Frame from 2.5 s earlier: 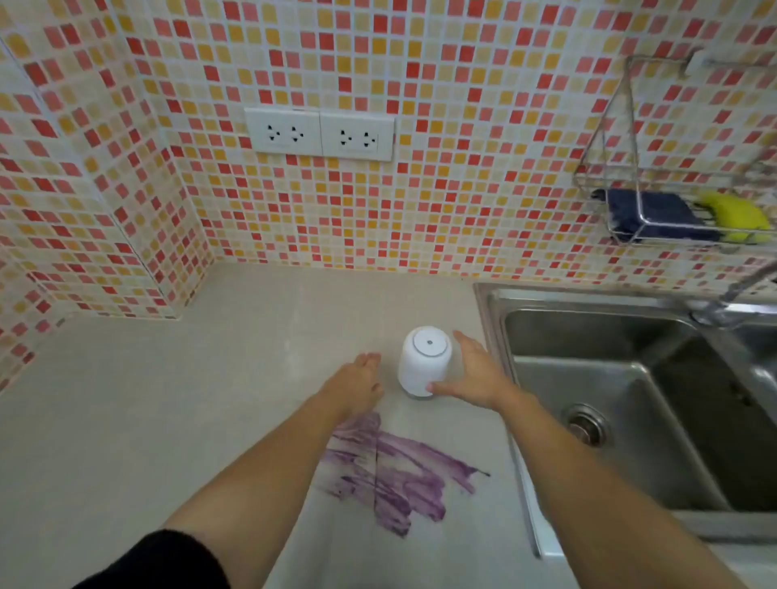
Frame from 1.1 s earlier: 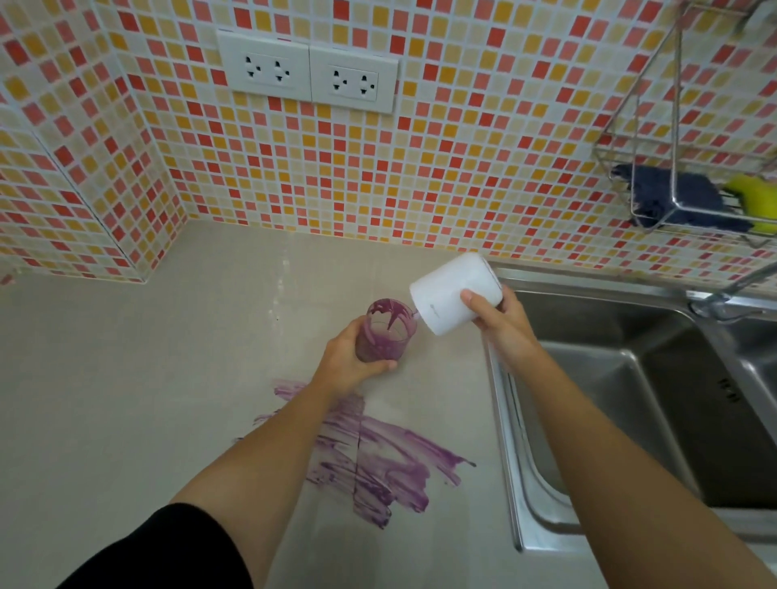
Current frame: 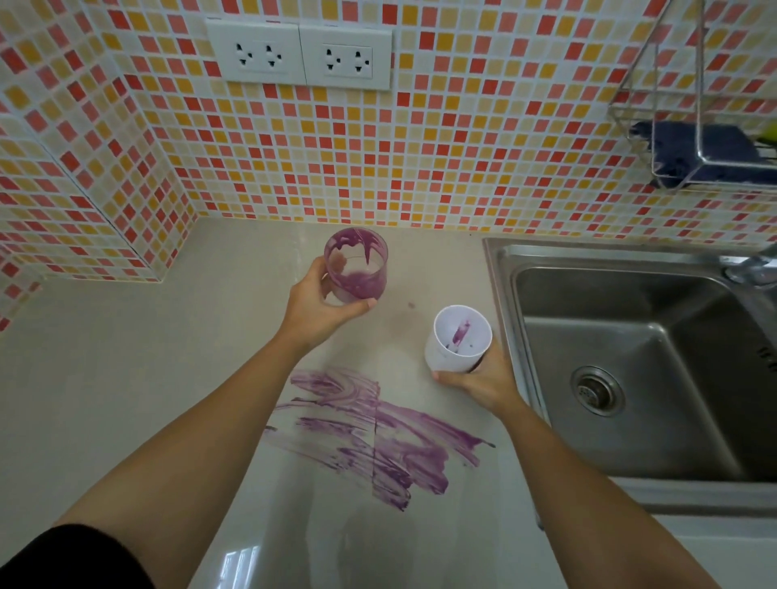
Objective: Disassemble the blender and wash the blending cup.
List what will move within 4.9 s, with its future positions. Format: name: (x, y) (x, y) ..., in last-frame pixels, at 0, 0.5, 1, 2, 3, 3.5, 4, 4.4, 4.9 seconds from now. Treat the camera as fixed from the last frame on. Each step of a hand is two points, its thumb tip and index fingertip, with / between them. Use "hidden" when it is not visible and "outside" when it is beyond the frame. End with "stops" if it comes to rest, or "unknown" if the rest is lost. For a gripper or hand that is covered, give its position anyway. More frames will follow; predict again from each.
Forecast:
white blender motor housing: (459, 339) (445, 348) stops
clear blending cup: (356, 265) (598, 205) (712, 326) (727, 304) (753, 287) (737, 300) (739, 306) (735, 312) (733, 315)
left hand: (378, 301)/(350, 253) (607, 264)/(578, 184) (716, 361)/(695, 301) (739, 335)/(707, 287) outside/(746, 279) (776, 325)/(718, 293) (766, 333)/(725, 296) (762, 339)/(723, 300) (755, 342)/(723, 300)
right hand: (431, 378)/(462, 328) (579, 369)/(597, 313) outside outside (776, 351)/outside outside outside outside (776, 310)/(766, 280)

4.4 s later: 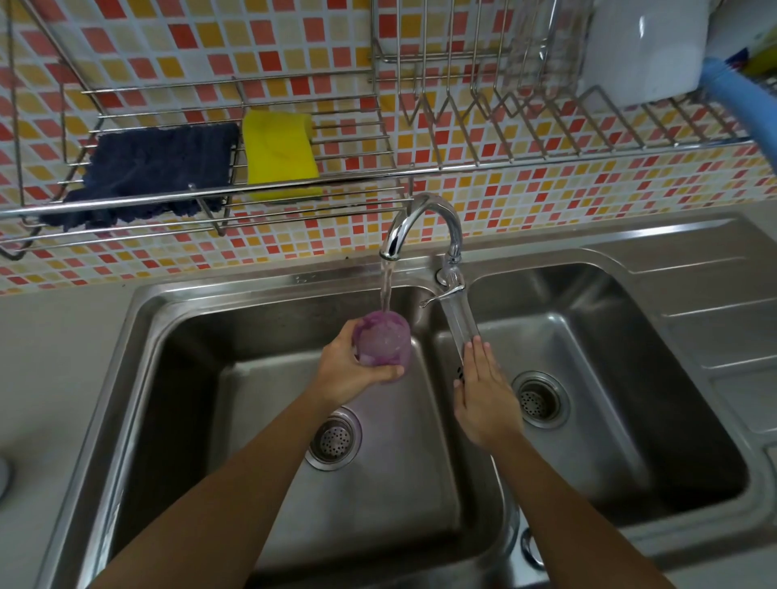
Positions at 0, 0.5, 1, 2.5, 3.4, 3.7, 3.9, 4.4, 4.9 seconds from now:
clear blending cup: (382, 341) (375, 348) (379, 338) (347, 370) (326, 361) (325, 337) (321, 353) (250, 361) (198, 356)
yellow sponge: (280, 152) (280, 152) (280, 152) (280, 152) (280, 152) (280, 152) (280, 152) (280, 152) (236, 63)
chrome faucet lever: (442, 295) (434, 297) (449, 275) (456, 280) stops
left hand: (403, 375)/(379, 325) (393, 380)/(372, 327) (397, 372)/(376, 318) (364, 409)/(347, 346) (310, 378)/(331, 328) (295, 372)/(345, 336) (304, 377)/(330, 321) (272, 401)/(253, 321) (224, 419)/(190, 307)
right hand: (461, 379)/(471, 341) (460, 320)/(447, 286) (455, 273)/(453, 276) (473, 395)/(474, 350) (469, 395)/(474, 351) (475, 396)/(474, 349) (472, 393)/(472, 348) (336, 115)/(354, 67) (223, 76)/(238, 3)

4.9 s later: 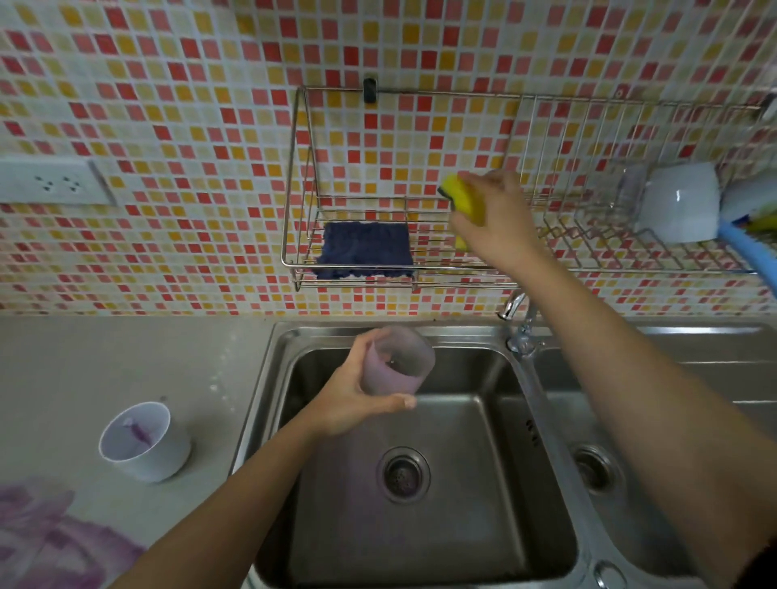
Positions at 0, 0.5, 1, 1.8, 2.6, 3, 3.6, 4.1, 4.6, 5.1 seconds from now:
clear blending cup: (397, 363) (404, 378) (419, 405) (428, 393) (441, 400) (441, 406) (437, 405) (433, 408) (440, 409) (431, 406)
yellow sponge: (460, 206) (446, 393) (458, 395) (458, 393) (469, 398) (473, 405) (453, 423) (464, 405) (454, 420) (465, 437)
left hand: (411, 406)/(394, 332) (422, 420)/(404, 353) (427, 457)/(425, 356) (430, 432)/(409, 362) (448, 446)/(425, 369) (448, 452)/(441, 371) (437, 448)/(421, 372) (445, 455)/(430, 378) (451, 461)/(428, 374) (437, 448)/(418, 371)
right hand: (450, 211)/(459, 177) (457, 421)/(434, 382) (464, 410)/(453, 415) (472, 427)/(451, 426) (493, 444)/(474, 444) (484, 426)/(469, 432) (497, 434)/(441, 416) (496, 434)/(451, 417) (491, 457)/(460, 451) (497, 453)/(440, 417)

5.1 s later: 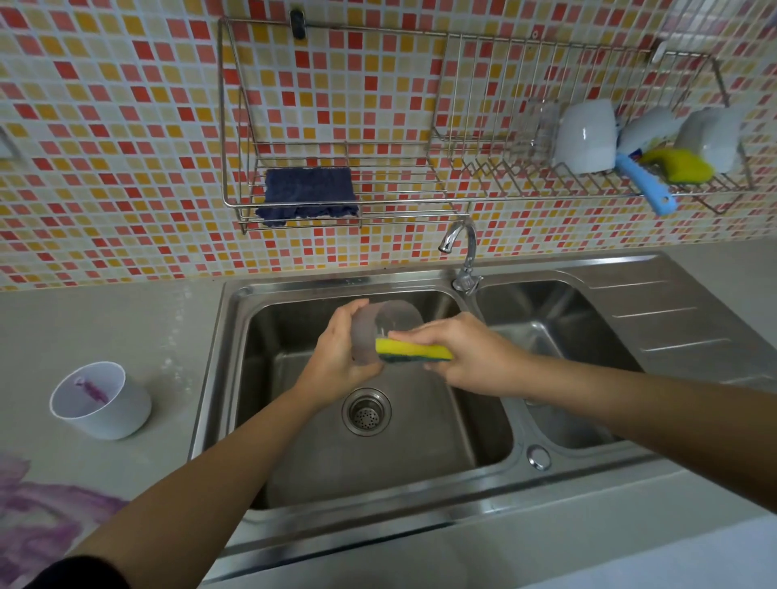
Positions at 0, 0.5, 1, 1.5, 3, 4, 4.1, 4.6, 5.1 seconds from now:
clear blending cup: (382, 330) (377, 313) (355, 292) (395, 303) (431, 307) (433, 317) (432, 315) (426, 308) (424, 304)
yellow sponge: (413, 350) (436, 221) (382, 159) (391, 186) stops
left hand: (390, 365)/(369, 301) (389, 348)/(357, 291) (377, 330)/(333, 270) (426, 334)/(387, 289) (448, 297)/(420, 291) (450, 323)/(421, 295) (451, 322)/(422, 293) (443, 327)/(419, 289) (440, 327)/(417, 289)
right hand: (440, 358)/(389, 334) (443, 237)/(422, 180) (373, 176)/(394, 144) (531, 178)/(528, 183) (466, 349)/(477, 320) (467, 350)/(476, 320) (465, 348)/(475, 321) (470, 305)/(465, 278) (458, 307)/(448, 298)

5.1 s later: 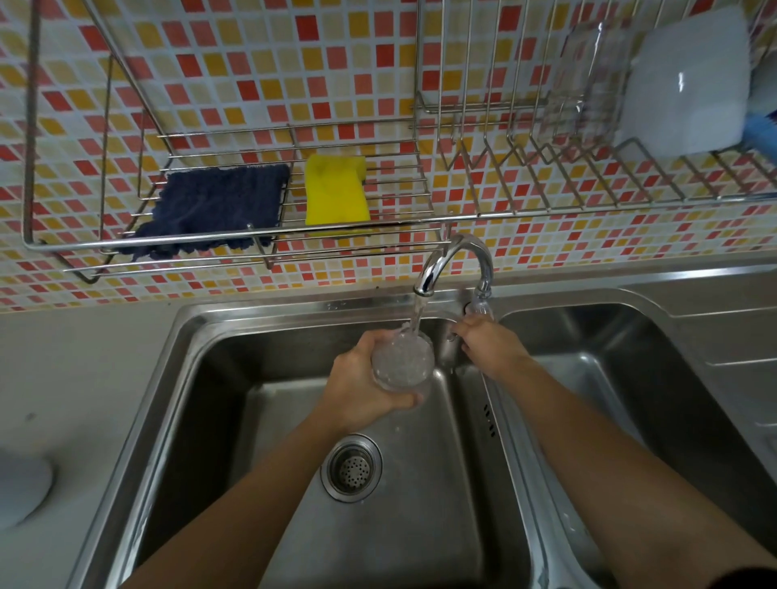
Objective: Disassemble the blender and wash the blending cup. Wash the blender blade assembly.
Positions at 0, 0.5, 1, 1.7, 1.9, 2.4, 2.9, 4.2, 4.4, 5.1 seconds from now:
white blender motor housing: (22, 487) (22, 487) (22, 487) (22, 487) (22, 487) (22, 487) (22, 487) (22, 487) outside outside
clear blending cup: (403, 361) (404, 364) (398, 364) (372, 389) (367, 393) (361, 352) (296, 468) outside outside outside
chrome faucet lever: (465, 324) (482, 311) stops
left hand: (422, 398)/(395, 335) (424, 401)/(398, 337) (421, 403)/(395, 338) (381, 426)/(370, 361) (363, 423)/(377, 363) (350, 402)/(404, 371) (309, 466)/(276, 414) outside outside outside
right hand: (468, 347)/(455, 333) (483, 305)/(483, 312) (478, 403)/(498, 376) (497, 430)/(501, 382) (497, 430)/(501, 383) (497, 431)/(499, 383) (392, 436)/(404, 399) (7, 499)/(58, 423) outside outside/(6, 419)

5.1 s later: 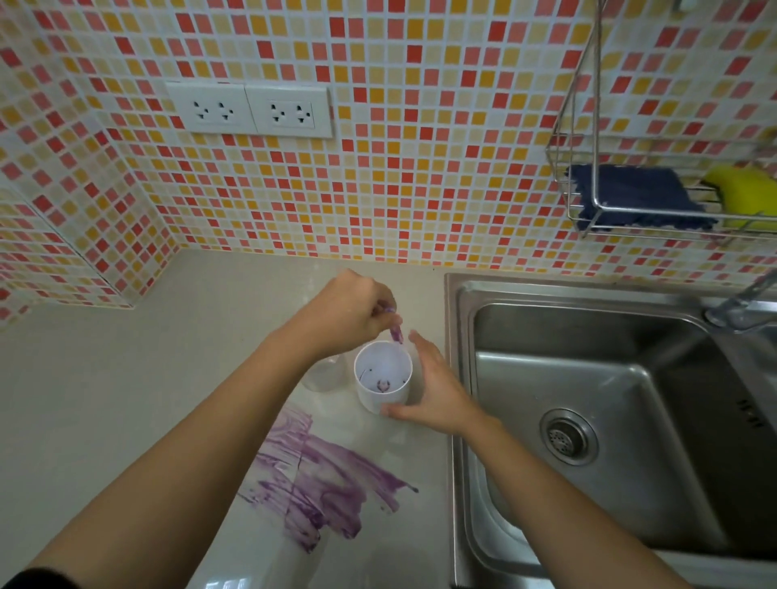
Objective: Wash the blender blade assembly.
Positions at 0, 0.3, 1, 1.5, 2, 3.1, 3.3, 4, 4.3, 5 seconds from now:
white blender motor housing: (384, 376) (403, 382) stops
small blender blade shaft: (393, 327) (541, 320) (720, 310) (726, 309) (726, 324) (720, 349) (731, 360) (718, 364) (714, 364) (709, 370)
yellow sponge: (744, 197) (744, 197) (716, 192) outside (765, 305) (752, 343) (758, 347) (747, 357) (736, 356) (747, 357)
left hand: (404, 311)/(400, 306) (511, 303)/(518, 306) (708, 297)/(706, 315) (711, 303)/(718, 309) (737, 325)/(749, 327) (744, 356)/(738, 354) (760, 375)/(729, 368) (723, 361)/(732, 370) (722, 359)/(747, 371) (716, 373)/(744, 385)
right hand: (389, 407)/(414, 333) (602, 355)/(610, 298) (724, 174)/(730, 154) outside (760, 331)/outside (755, 364)/(766, 318) (759, 368)/(762, 325) (730, 378)/(744, 335) (737, 380)/(754, 338) (737, 385)/(764, 341)

